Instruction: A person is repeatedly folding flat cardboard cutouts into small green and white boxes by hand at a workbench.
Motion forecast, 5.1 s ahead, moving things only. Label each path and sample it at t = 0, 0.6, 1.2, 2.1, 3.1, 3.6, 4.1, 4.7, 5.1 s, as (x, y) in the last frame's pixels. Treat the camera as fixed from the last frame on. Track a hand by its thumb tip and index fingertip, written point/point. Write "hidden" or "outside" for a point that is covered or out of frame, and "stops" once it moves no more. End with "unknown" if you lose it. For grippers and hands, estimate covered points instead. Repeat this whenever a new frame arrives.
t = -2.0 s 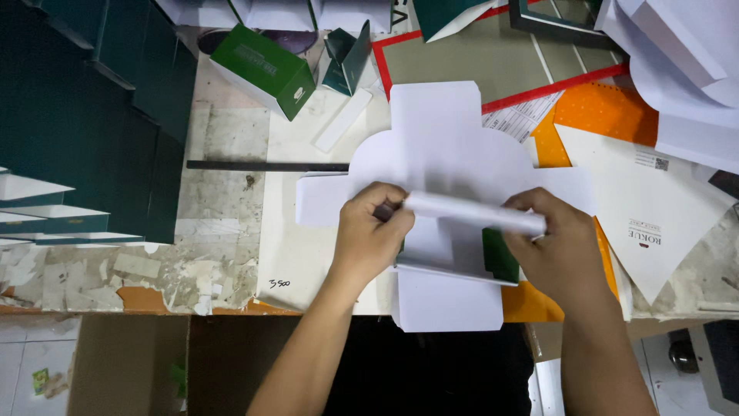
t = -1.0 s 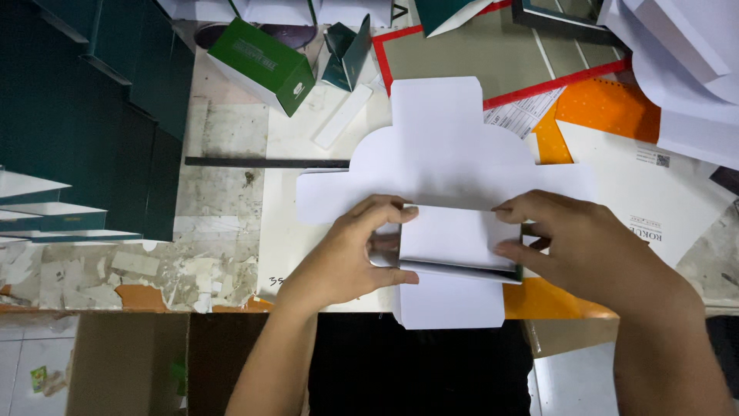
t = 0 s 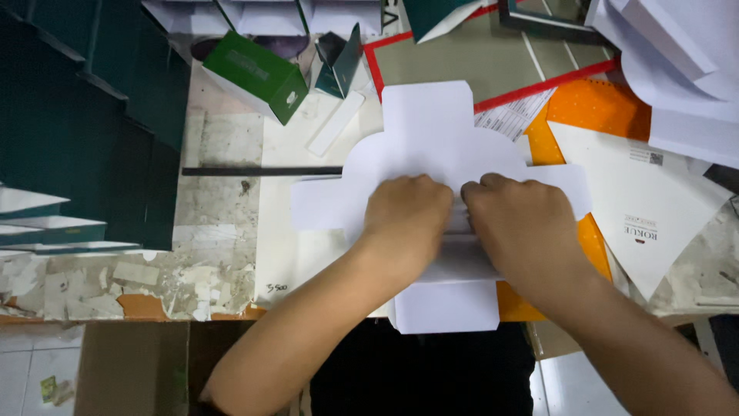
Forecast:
green and white cardboard box: (457, 240) (461, 176) (457, 204) (468, 245) (461, 220) (458, 240) (459, 241) (460, 189) (480, 244)
left hand: (416, 219)/(434, 215) (413, 209)/(398, 128) (427, 209)/(427, 147) (445, 190)/(451, 200) (422, 235)/(400, 161) (405, 248)/(424, 187) (416, 249)/(431, 174) (446, 237)/(368, 208) (449, 256)/(438, 172)
right hand: (503, 210)/(491, 220) (455, 199)/(474, 157) (460, 209)/(473, 185) (480, 206)/(477, 167) (494, 213)/(525, 139) (486, 206)/(465, 171) (483, 199)/(462, 163) (482, 220)/(490, 201) (509, 227)/(552, 160)

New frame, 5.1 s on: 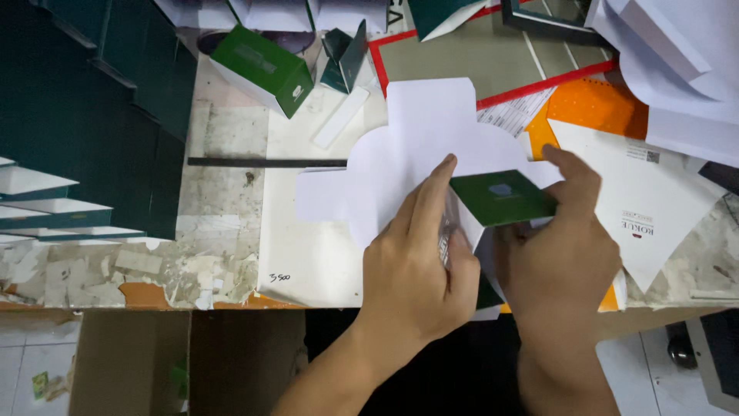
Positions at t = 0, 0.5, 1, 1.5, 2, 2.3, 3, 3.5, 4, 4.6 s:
green and white cardboard box: (485, 231) (457, 214) (458, 249) (455, 266) (452, 275) (453, 278) (453, 283) (453, 236) (455, 257) (429, 257)
left hand: (456, 240)/(446, 158) (413, 204)/(407, 132) (446, 196)/(451, 185) (448, 205)/(472, 171) (441, 198)/(482, 160) (440, 224)/(483, 169) (434, 226)/(484, 163) (412, 224)/(403, 152) (418, 232)/(430, 182) (391, 198)/(432, 173)
right hand: (512, 216)/(554, 152) (483, 195)/(497, 146) (470, 209)/(467, 172) (473, 224)/(480, 192) (465, 233)/(467, 183) (468, 235)/(472, 221) (462, 232)/(471, 218) (464, 226)/(479, 185) (468, 218)/(451, 199) (433, 231)/(440, 233)

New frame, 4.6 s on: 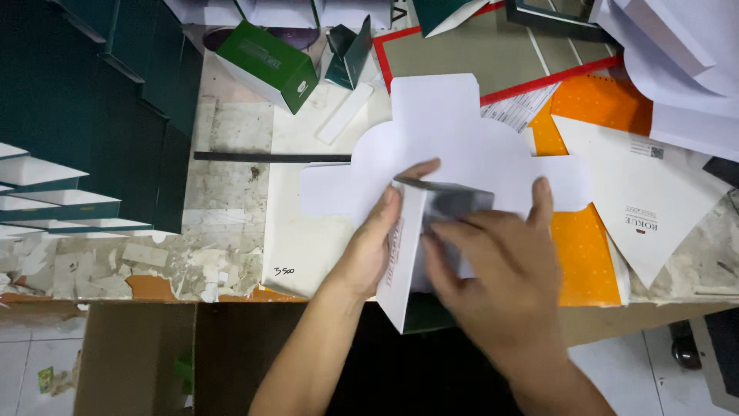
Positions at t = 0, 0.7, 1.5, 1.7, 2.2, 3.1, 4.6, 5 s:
green and white cardboard box: (432, 248) (434, 252) (392, 237) (386, 245) (421, 256) (428, 251) stops
left hand: (394, 190)/(435, 166) (379, 204)/(428, 191) (308, 256)/(359, 171) (305, 268)/(356, 183) (346, 199)/(432, 171) (369, 224)/(400, 214) (375, 202)/(402, 207) (374, 202)/(408, 208)
right hand: (436, 222)/(443, 224) (444, 291)/(416, 254) (425, 275)/(396, 271) (385, 309)/(408, 254) (469, 268)/(439, 272) (429, 284)/(400, 236) (411, 257)/(392, 212) (418, 264)/(393, 218)

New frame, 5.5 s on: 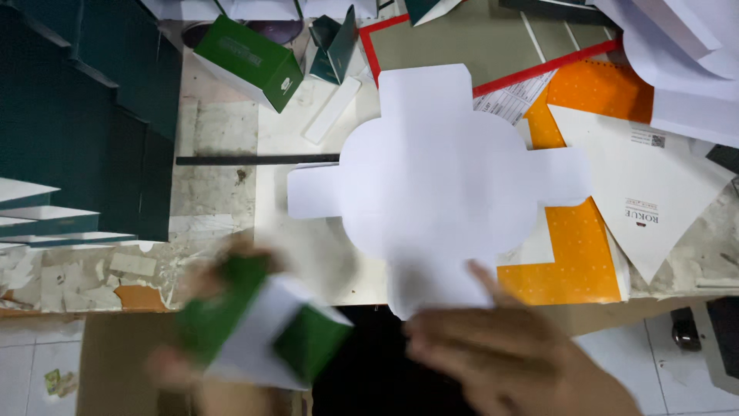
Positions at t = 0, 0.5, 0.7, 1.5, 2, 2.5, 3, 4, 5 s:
left hand: (177, 347)/(207, 288) (236, 326)/(169, 285) (374, 314)/(384, 278) (401, 258)/(402, 222) (417, 270)/(423, 229) (409, 221)/(425, 209) (397, 189)/(402, 154) (484, 227)/(446, 165) (385, 211)/(386, 156)
right hand: (456, 379)/(413, 335) (470, 322)/(457, 264) (474, 321)/(463, 264) (476, 256)/(489, 200) (451, 260)/(463, 211) (477, 235)/(473, 213) (469, 176)/(472, 142) (479, 194)/(480, 157) (443, 203)/(452, 160)

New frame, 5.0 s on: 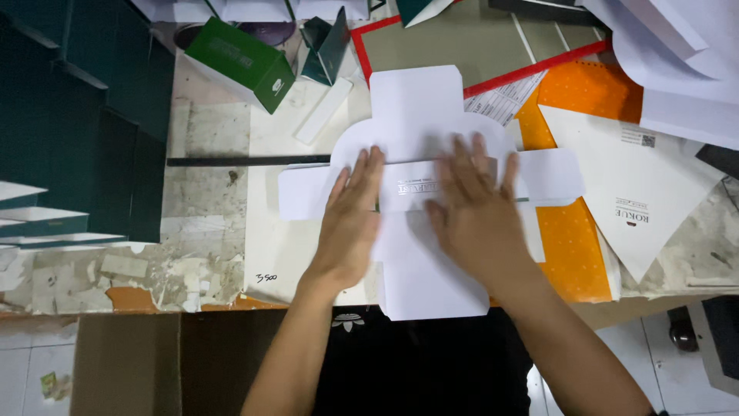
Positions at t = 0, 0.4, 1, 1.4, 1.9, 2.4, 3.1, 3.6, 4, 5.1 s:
white cardboard box cutout with green panels: (430, 183) (424, 208) (435, 187) (440, 184) (438, 174) (436, 174) (437, 176) (439, 177) (438, 180) (415, 190)
left hand: (375, 212)/(377, 157) (334, 259)/(298, 213) (412, 279)/(409, 293) (401, 312)/(431, 288) (425, 268)/(438, 248) (422, 277)/(429, 244) (416, 215)/(424, 170) (407, 201)/(412, 161) (480, 265)/(452, 176) (309, 237)/(263, 189)
right hand: (435, 203)/(443, 161) (534, 193)/(514, 224) (529, 301)/(511, 257) (478, 288)/(462, 275) (491, 253)/(564, 198) (449, 278)/(463, 229) (457, 212)/(457, 159) (419, 225)/(415, 193) (457, 229)/(459, 187) (531, 196)/(512, 221)

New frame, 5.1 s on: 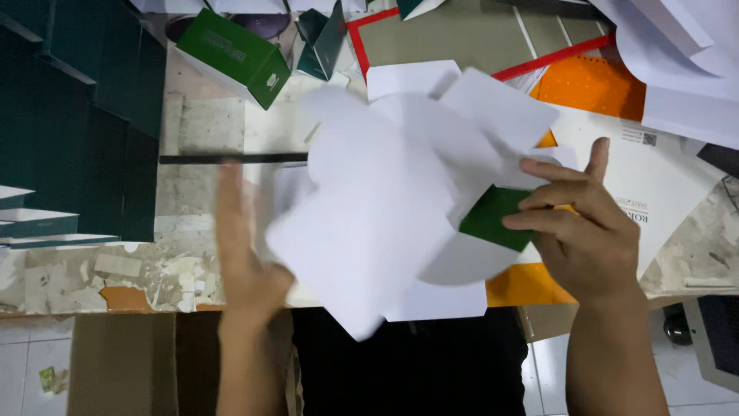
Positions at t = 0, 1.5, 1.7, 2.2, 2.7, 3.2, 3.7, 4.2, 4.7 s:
white cardboard box cutout with green panels: (410, 191) (429, 174) (431, 175) (431, 174) (432, 172) (431, 171) (432, 170) (430, 170) (420, 196)
left hand: (302, 239)/(254, 191) (400, 252)/(414, 222) (407, 248)/(415, 217) (399, 216)/(428, 167) (392, 179)/(398, 140) (389, 179)/(389, 137) (480, 246)/(454, 159) (419, 225)/(392, 148) (345, 258)/(341, 232)
right hand: (528, 198)/(509, 223) (440, 259)/(454, 211) (443, 248)/(457, 210) (464, 221)/(459, 205) (462, 174)/(469, 136) (474, 188)/(470, 155) (473, 189)/(474, 156) (462, 188)/(460, 150) (539, 167)/(498, 186)

